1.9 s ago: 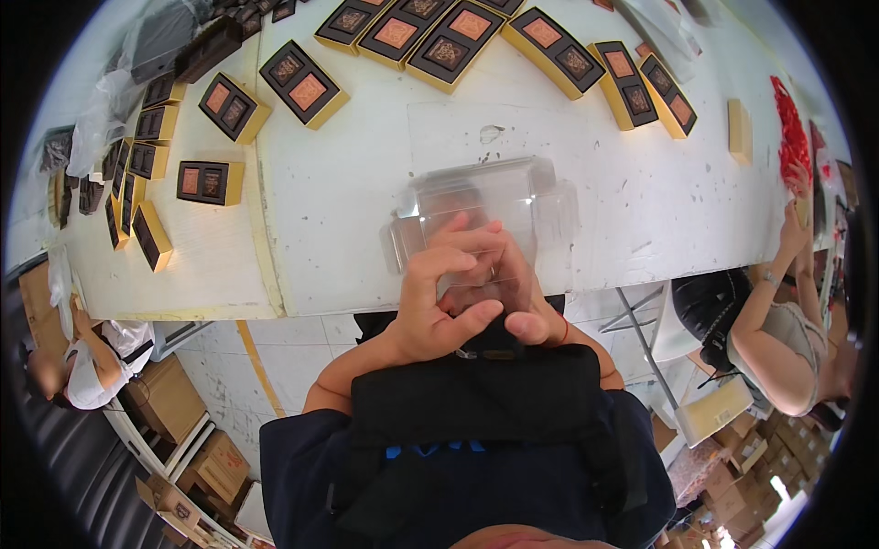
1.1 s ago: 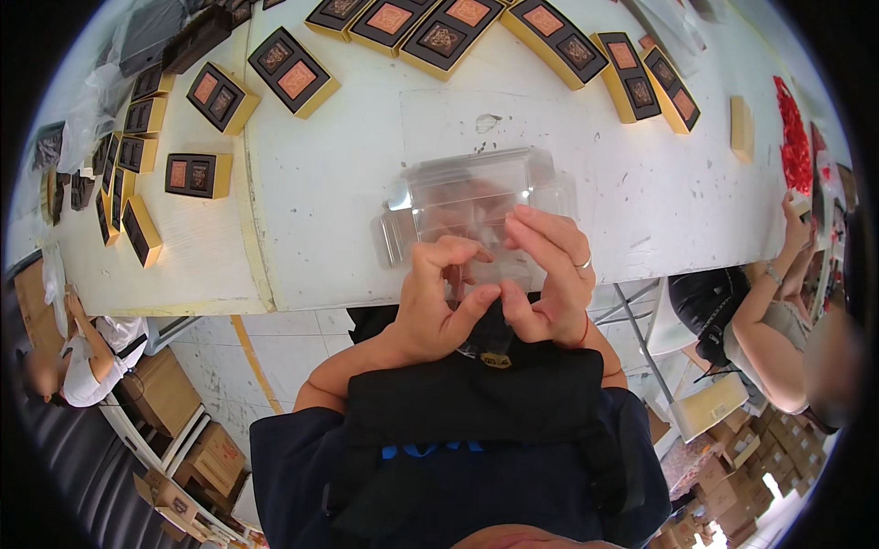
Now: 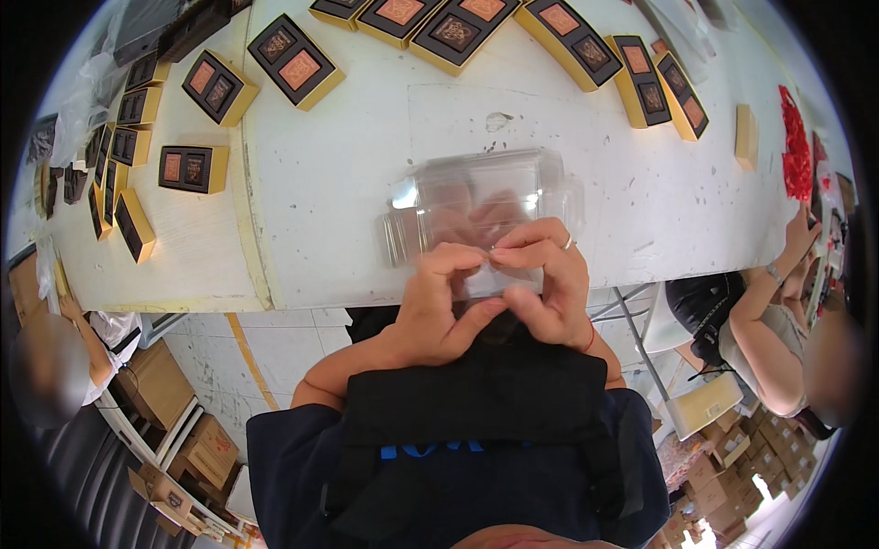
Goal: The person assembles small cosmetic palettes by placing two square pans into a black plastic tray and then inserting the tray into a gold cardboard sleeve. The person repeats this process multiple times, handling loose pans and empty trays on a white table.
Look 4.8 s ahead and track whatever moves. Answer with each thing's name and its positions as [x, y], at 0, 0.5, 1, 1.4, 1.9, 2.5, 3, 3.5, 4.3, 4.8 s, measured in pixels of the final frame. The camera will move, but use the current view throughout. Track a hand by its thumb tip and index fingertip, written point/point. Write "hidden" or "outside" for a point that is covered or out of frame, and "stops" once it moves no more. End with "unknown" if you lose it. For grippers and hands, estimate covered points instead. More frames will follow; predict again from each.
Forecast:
clear folded plastic sleeve: [489, 277] [470, 293] [303, 255] [358, 185] [373, 167] [390, 216] [403, 214] [408, 233] [406, 224] [408, 234]
stack of flat clear plastic sleeves: [481, 202] [481, 202] [478, 198] [577, 142] stops
filled gold box 1: [569, 40] [569, 40] [569, 40] [569, 40] [576, 172] [522, 226] [533, 246] [526, 250] [515, 235] [518, 246]
left hand: [502, 304]/[476, 254] [476, 324]/[451, 276] [251, 268]/[257, 247] [316, 218]/[259, 190] [363, 208]/[325, 137] [371, 237]/[351, 179] [391, 240]/[362, 181] [397, 254]/[380, 194] [386, 257]/[374, 194] [395, 260]/[373, 205]
right hand: [495, 289]/[499, 261] [466, 329]/[485, 273] [482, 231]/[434, 152] [585, 89]/[609, 28] [585, 209]/[596, 142] [536, 253]/[531, 190] [532, 275]/[559, 222] [537, 274]/[542, 221] [509, 265]/[525, 219] [523, 272]/[528, 225]

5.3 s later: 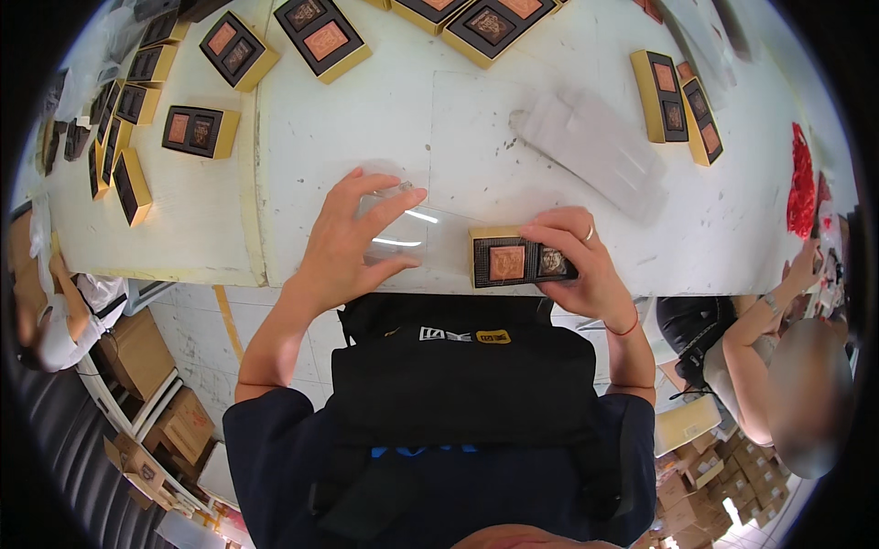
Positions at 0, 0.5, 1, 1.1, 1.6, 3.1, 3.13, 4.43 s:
clear folded plastic sleeve: [419, 236] [482, 248] [510, 271] [516, 235] [490, 230] [425, 228] [424, 224] [415, 237]
filled gold box 1: [525, 258] [517, 253] [512, 273] [518, 237] [488, 233] [426, 232] [425, 228] [411, 241]
left hand: [404, 258]/[416, 192] [426, 260]/[440, 196] [476, 299]/[491, 210] [474, 292]/[491, 203] [466, 244]/[492, 226] [438, 250]/[444, 262] [436, 248]/[442, 261] [451, 263]/[453, 261]
right hand: [549, 274]/[527, 230] [515, 292]/[564, 194] [532, 308]/[516, 176] [537, 272]/[525, 184] [521, 260]/[521, 208] [484, 278]/[469, 270] [481, 275]/[467, 271] [465, 278]/[466, 276]

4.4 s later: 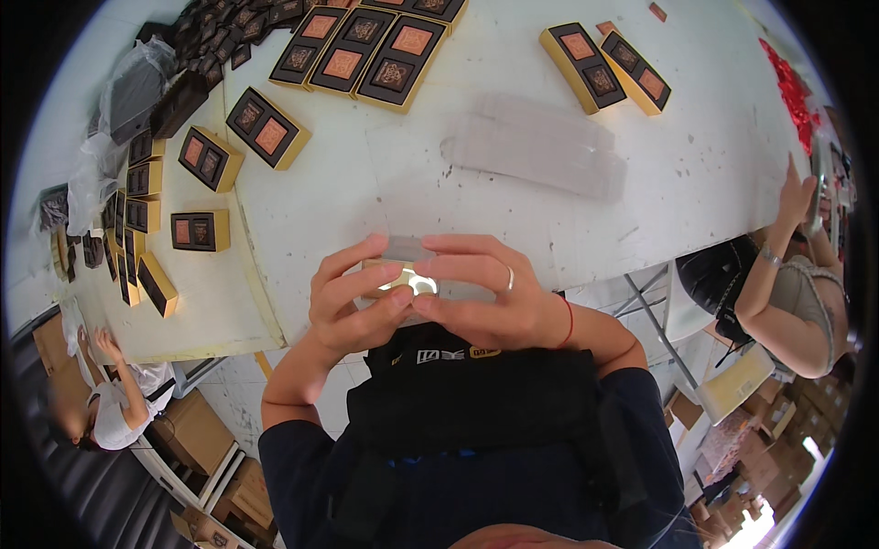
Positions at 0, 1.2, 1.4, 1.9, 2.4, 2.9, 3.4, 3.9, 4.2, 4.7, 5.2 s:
clear folded plastic sleeve: [408, 274] [751, 139] stops
stack of flat clear plastic sleeves: [536, 147] [536, 147] [536, 147] [536, 147] [541, 205] [550, 230] [550, 220] [561, 211] [580, 216] [529, 49] outside
filled gold box 1: [408, 279] [752, 83] stops
filled gold box 2: [582, 66] [578, 62] [570, 59] [670, 83] [706, 56] stops
filled gold box 3: [636, 73] [623, 53] [634, 72] [707, 94] [717, 47] [717, 47] [717, 47] [717, 47] [717, 47] hidden hidden
filled gold box 4: [401, 62] [401, 62] [395, 62] [471, 69] [511, 88] [641, 153] [710, 130] stops
filled gold box 5: [350, 51] [350, 51] [346, 51] [411, 51] [460, 67] [608, 112] [686, 97] stops
filled gold box 6: [306, 47] [306, 47] [308, 42] [369, 29] [419, 36] [587, 64] [627, 65] [662, 68] stops
filled gold box 7: [416, 5] [416, 5] [416, 5] outside [527, 16] [669, 100] [708, 78] stops
filled gold box 9: [210, 158] [210, 158] [210, 158] [210, 158] [210, 158] [210, 158] [210, 158] [213, 162] [216, 151] [212, 155] [241, 135]
filled gold box 10: [199, 231] [199, 231] [199, 231] [199, 231] [199, 231] [199, 231] [199, 231] [199, 231] [199, 231] [235, 211] [264, 195]
left hand: [421, 291]/[409, 291] [348, 86]/[283, 34] [347, 107]/[311, 30] [415, 113]/[406, 18] [454, 136]/[480, 43] [591, 165]/[628, 102] [696, 125]/[691, 66] [233, 110]/[206, 91] [211, 162]/[182, 140] [255, 169]/[225, 122] [288, 160]/[264, 109]
right hand: [431, 301]/[422, 300] [572, 94]/[613, 41] [565, 90]/[580, 39] [645, 106]/[663, 65] [566, 248]/[571, 172] [577, 273]/[584, 200] [581, 258]/[588, 183] [585, 255]/[586, 177] [602, 234]/[603, 189] [567, 42]/[549, 30] outside

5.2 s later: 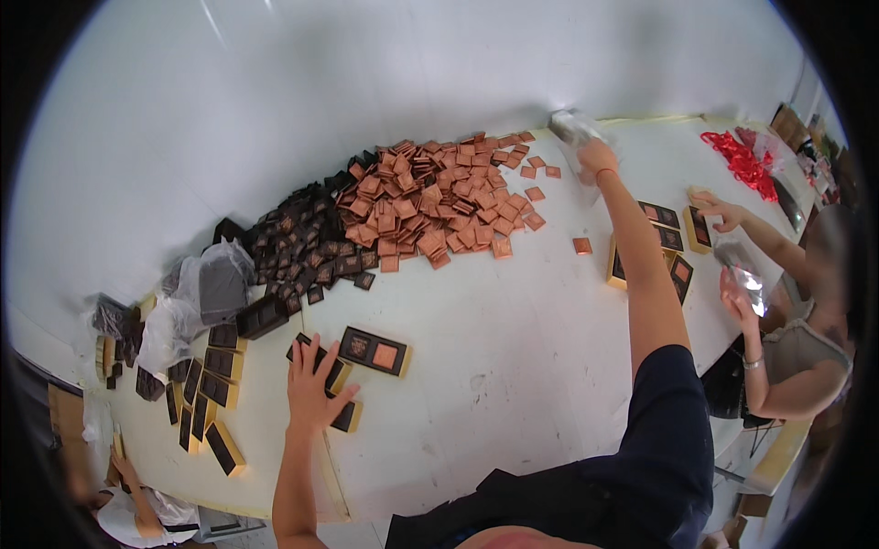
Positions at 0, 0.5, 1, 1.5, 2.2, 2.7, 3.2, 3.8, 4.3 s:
stack of flat clear plastic sleeves: [584, 154] [473, 136] [527, 161] stops
filled gold box 8: [375, 351] [501, 338] [569, 321] hidden hidden hidden hidden hidden hidden
filled gold box 9: [319, 362] [440, 316] [513, 315] [632, 263] hidden hidden hidden hidden hidden
filled gold box 10: [342, 413] [462, 369] [522, 357] hidden hidden hidden hidden hidden hidden
gold box with black tray 1: [225, 447] [225, 447] [225, 447] [225, 447] [316, 402] [407, 419] [421, 413] [425, 415] [428, 413]
copper square pan 1: hidden hidden [428, 278] [428, 278] [430, 276] [407, 417] stops
dark square pan 1: hidden hidden hidden hidden [366, 280] [366, 280] [366, 280] [416, 354] [439, 387]
left hand: [355, 388]/[336, 346] [479, 357]/[469, 307] [513, 387]/[514, 315] [628, 306]/[618, 257] [358, 413]/[334, 389] [419, 454]/[392, 405] [412, 445]/[420, 430] [416, 442]/[418, 432] [412, 444]/[414, 435]
right hand: [579, 156]/[585, 150] [490, 160]/[493, 143] [542, 397]/[536, 332] [649, 284]/[657, 252] [445, 286]/[431, 264] [431, 409]/[408, 401] [405, 342]/[399, 334] [420, 340]/[405, 332] [451, 390]/[426, 382]

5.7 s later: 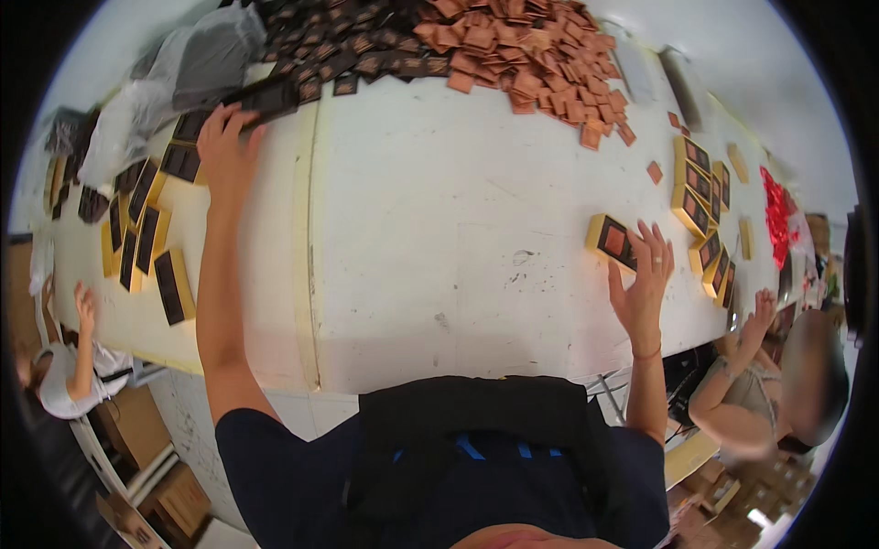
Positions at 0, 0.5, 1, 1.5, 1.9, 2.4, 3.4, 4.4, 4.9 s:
gold box with black tray 2: [173, 285] [183, 292] [473, 283] [471, 279] [464, 278] [469, 278] [472, 280] [544, 265] hidden
stack of black plastic trays: [261, 100] [282, 152] stops
copper square pan 2: hidden hidden [509, 112] [506, 220] [459, 280] [456, 280] [458, 280] [531, 267] hidden
dark square pan 2: hidden hidden hidden hidden hidden hidden [506, 238] [567, 263] hidden
left hand: [261, 130]/[252, 106] [206, 297]/[174, 282] [453, 313]/[477, 269] [444, 308]/[448, 250] [447, 307]/[448, 248] [446, 307]/[460, 273] [432, 303]/[458, 284] [425, 193]/[422, 161] [315, 15]/[281, 14]
right hand: [614, 258]/[624, 229] [511, 128]/[525, 93] [503, 123]/[518, 98] [514, 228]/[493, 207] [498, 296]/[459, 294] [516, 260]/[476, 252] [513, 231]/[497, 218] [567, 285]/[561, 258] [594, 92]/[603, 63]

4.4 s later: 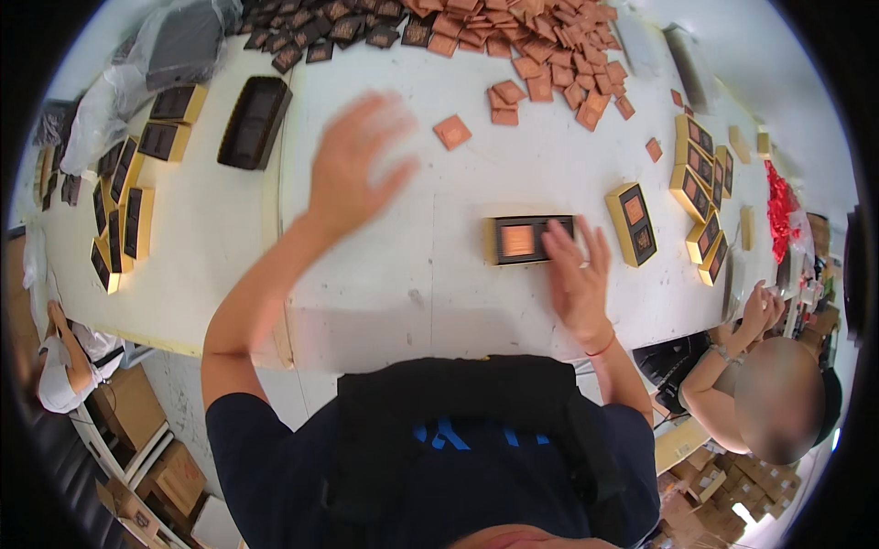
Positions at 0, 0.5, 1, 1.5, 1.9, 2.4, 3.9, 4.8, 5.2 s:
gold box with black tray 3: [137, 222] [137, 222] [137, 222] [137, 222] [137, 222] [166, 259] [460, 288] [459, 287] [452, 292]
stack of black plastic trays: [254, 122] [254, 122] [254, 122] [212, 104] [119, 49] hidden hidden hidden hidden
dark square pan 3: hidden hidden hidden hidden hidden [413, 238] [480, 283] stops
copper square pan 3: hidden hidden hidden hidden hidden hidden [540, 108] [547, 115] [459, 256]
pile of dark square pans: [330, 25] outside [352, 5] [355, 61] stops
pile of copper square pans: [529, 38] [529, 38] [492, 15] [497, 10] [516, 23] stops
left hand: [400, 160]/[396, 126] outside outside [273, 104]/[243, 66] [161, 62]/[123, 47] [183, 269]/[159, 254] [451, 311]/[463, 259] [449, 319]/[469, 284] [429, 318]/[432, 241]
right hand: [555, 261]/[548, 232] [590, 58]/[600, 30] outside [544, 52]/[546, 8] [430, 270]/[410, 217] [431, 260]/[413, 232] [482, 318]/[468, 295] [550, 112]/[546, 104] [475, 254]/[465, 240]

